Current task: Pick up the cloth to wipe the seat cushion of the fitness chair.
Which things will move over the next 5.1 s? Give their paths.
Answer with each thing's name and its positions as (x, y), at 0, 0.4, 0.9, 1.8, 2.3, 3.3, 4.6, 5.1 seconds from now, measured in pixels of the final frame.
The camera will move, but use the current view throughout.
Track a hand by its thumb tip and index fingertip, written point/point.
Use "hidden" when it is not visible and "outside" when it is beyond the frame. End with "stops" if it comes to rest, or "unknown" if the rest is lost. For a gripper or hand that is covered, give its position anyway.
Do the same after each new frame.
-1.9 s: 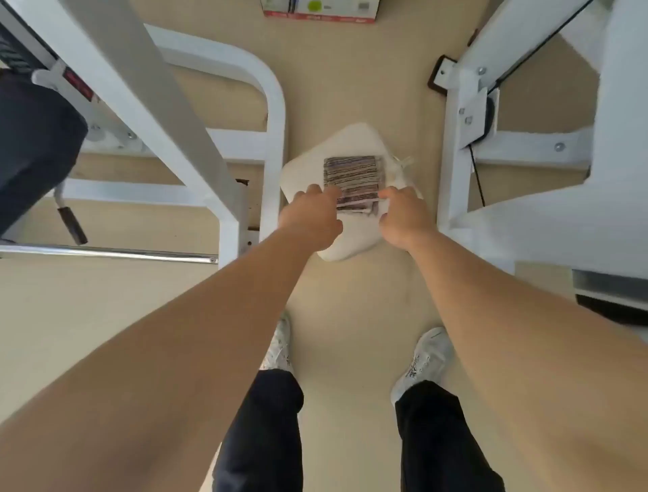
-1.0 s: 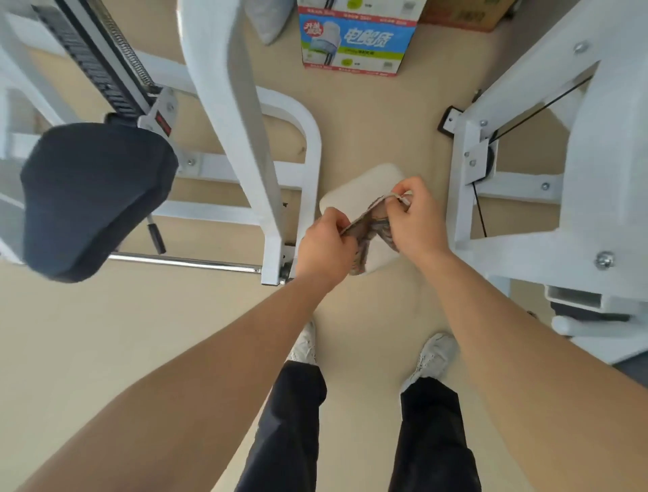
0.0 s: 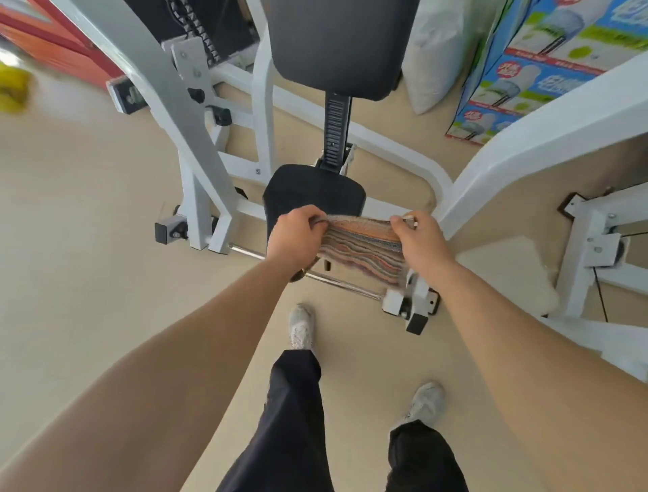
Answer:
striped cloth: (362, 246) (298, 174) (295, 217) (296, 183) (286, 180) (283, 183) (301, 210) (332, 186)
left hand: (323, 220)/(328, 220) (271, 190)/(273, 191) (292, 230)/(278, 214) (290, 185)/(282, 171) (279, 171)/(282, 178) (281, 169)/(289, 170) (301, 219)/(297, 201) (340, 184)/(340, 174)
right hand: (395, 212)/(399, 225) (324, 176)/(325, 189) (297, 239)/(305, 219) (296, 194)/(301, 177) (284, 172)/(288, 163) (286, 164)/(298, 167) (303, 223)/(320, 205) (346, 184)/(358, 186)

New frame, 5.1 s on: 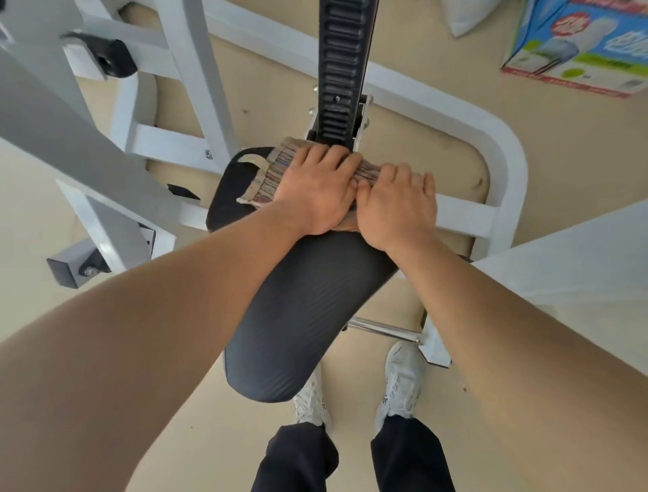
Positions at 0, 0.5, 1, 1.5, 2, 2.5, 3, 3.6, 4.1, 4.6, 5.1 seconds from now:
striped cloth: (339, 185) (287, 179) (356, 194) (352, 213) (359, 214) (352, 227) (319, 276) (323, 288) (313, 289) (271, 346) (249, 289)
left hand: (355, 182)/(351, 158) (279, 162)/(275, 146) (395, 195)/(402, 170) (387, 226)/(393, 185) (397, 217)/(405, 180) (383, 239)/(387, 196) (337, 295)/(352, 252) (346, 311)/(355, 265) (332, 319)/(344, 274) (263, 394)/(275, 343) (236, 309)/(244, 261)
right hand: (367, 180)/(387, 179) (294, 173)/(315, 151) (397, 204)/(400, 192) (391, 237)/(399, 206) (407, 206)/(398, 196) (401, 236)/(395, 219) (351, 287)/(389, 265) (353, 299)/(381, 272) (349, 292)/(382, 273) (269, 385)/(301, 336) (220, 325)/(251, 289)

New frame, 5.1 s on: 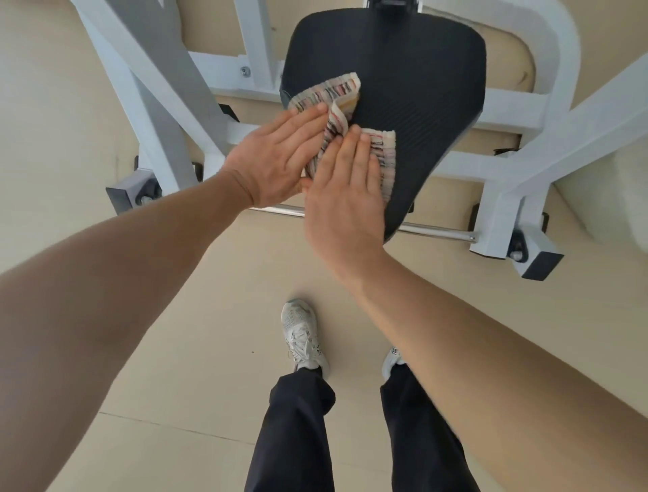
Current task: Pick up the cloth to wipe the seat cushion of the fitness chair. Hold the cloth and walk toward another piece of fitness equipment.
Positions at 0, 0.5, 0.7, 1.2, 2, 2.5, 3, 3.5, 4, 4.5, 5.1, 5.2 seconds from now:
striped cloth: (336, 142) (372, 188) (370, 188) (376, 175) (341, 161) (352, 193) (397, 170) (393, 180) (450, 248) hidden hidden hidden
left hand: (323, 168)/(324, 122) (373, 235)/(366, 188) (369, 215)/(353, 174) (374, 146)/(365, 103) (326, 137)/(297, 117) (328, 176)/(318, 155) (387, 192)/(372, 159) (384, 186)/(379, 147) (448, 269)/(441, 243) unknown
right hand: (314, 176)/(342, 135) (382, 231)/(396, 177) (387, 231)/(425, 181) (414, 161)/(435, 148) (346, 147)/(354, 110) (361, 201)/(361, 169) (437, 169)/(432, 124) (396, 194)/(398, 160) (459, 242)/(483, 207) unknown

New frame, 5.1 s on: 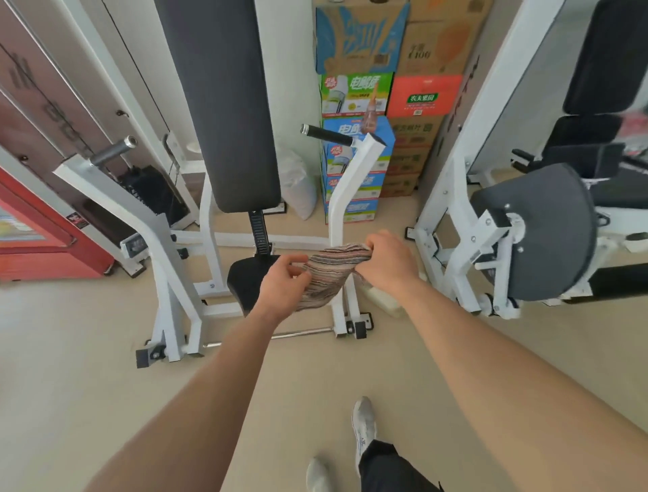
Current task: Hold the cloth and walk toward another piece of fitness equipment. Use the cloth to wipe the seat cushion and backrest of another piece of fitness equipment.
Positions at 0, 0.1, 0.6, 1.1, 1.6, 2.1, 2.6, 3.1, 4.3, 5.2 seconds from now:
striped cloth: (330, 272) (357, 276) (598, 306) outside outside outside outside outside outside (588, 177)
left hand: (308, 273)/(307, 259) (331, 280)/(334, 270) (562, 312)/(557, 274) outside outside outside outside outside outside (591, 175)/(583, 178)
right hand: (363, 265)/(369, 263) (392, 275)/(399, 274) (647, 308)/outside outside outside outside outside outside (644, 122)/(645, 123) (588, 174)/(572, 173)

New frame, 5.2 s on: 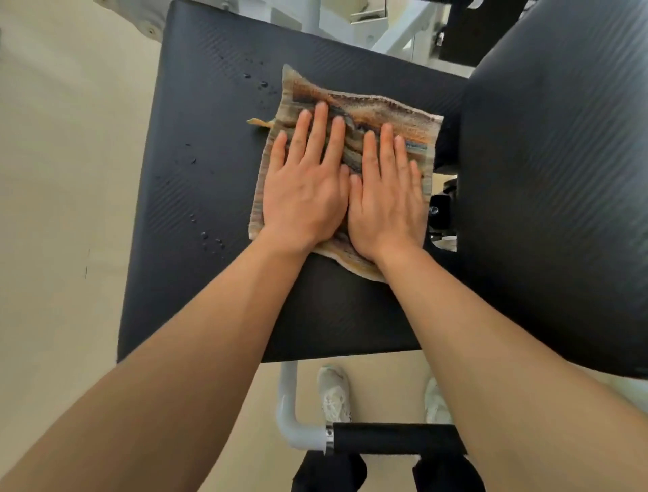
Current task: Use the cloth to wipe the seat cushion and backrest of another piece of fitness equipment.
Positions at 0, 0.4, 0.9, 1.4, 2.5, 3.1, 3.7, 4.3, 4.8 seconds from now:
striped cloth: (346, 174) (336, 252) (352, 277) (407, 286) (422, 293) (431, 290) (424, 301) (413, 232) (426, 281)
left hand: (340, 166)/(329, 121) (334, 247)/(326, 202) (356, 286)/(352, 238) (425, 311)/(434, 267) (454, 311)/(459, 263) (459, 297)/(458, 247) (451, 283)/(450, 258) (428, 204)/(432, 183) (432, 266)/(439, 234)
right hand: (356, 176)/(376, 137) (350, 255)/(372, 212) (366, 301)/(392, 259) (427, 321)/(467, 296) (449, 322)/(489, 283) (484, 288)/(484, 257) (495, 302)/(466, 286) (374, 266)/(419, 235) (399, 330)/(441, 292)

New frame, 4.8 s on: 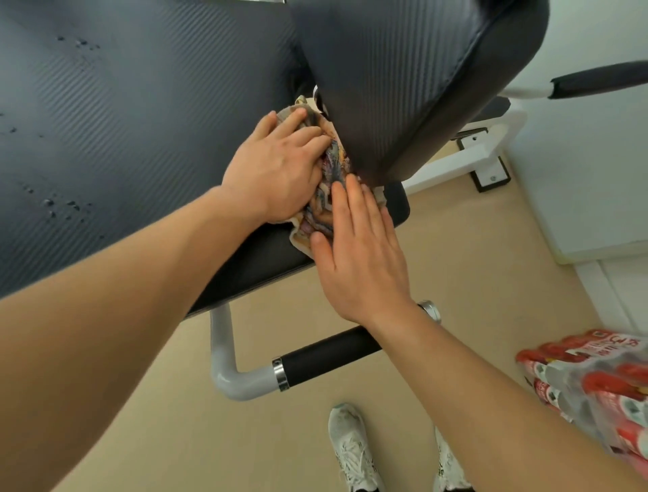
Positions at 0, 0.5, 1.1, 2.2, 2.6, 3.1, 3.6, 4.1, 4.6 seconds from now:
striped cloth: (324, 178) (334, 198) (360, 205) (86, 183) (89, 179) (92, 198) (64, 71) (79, 120) (72, 49)
left hand: (323, 159)/(323, 137) (327, 225)/(322, 178) (368, 237)/(363, 186) (60, 203)/(5, 162) (69, 184)/(10, 146) (74, 202)/(3, 184) (27, 57)/outside (60, 125)/(11, 95) (53, 41)/(17, 9)
right hand: (314, 230)/(341, 180) (322, 260)/(363, 197) (396, 230)/(387, 182) (87, 186)/(111, 129) (98, 176)/(116, 124) (102, 195)/(105, 150) (61, 56)/(59, 12) (90, 127)/(86, 89) (80, 54)/(89, 18)

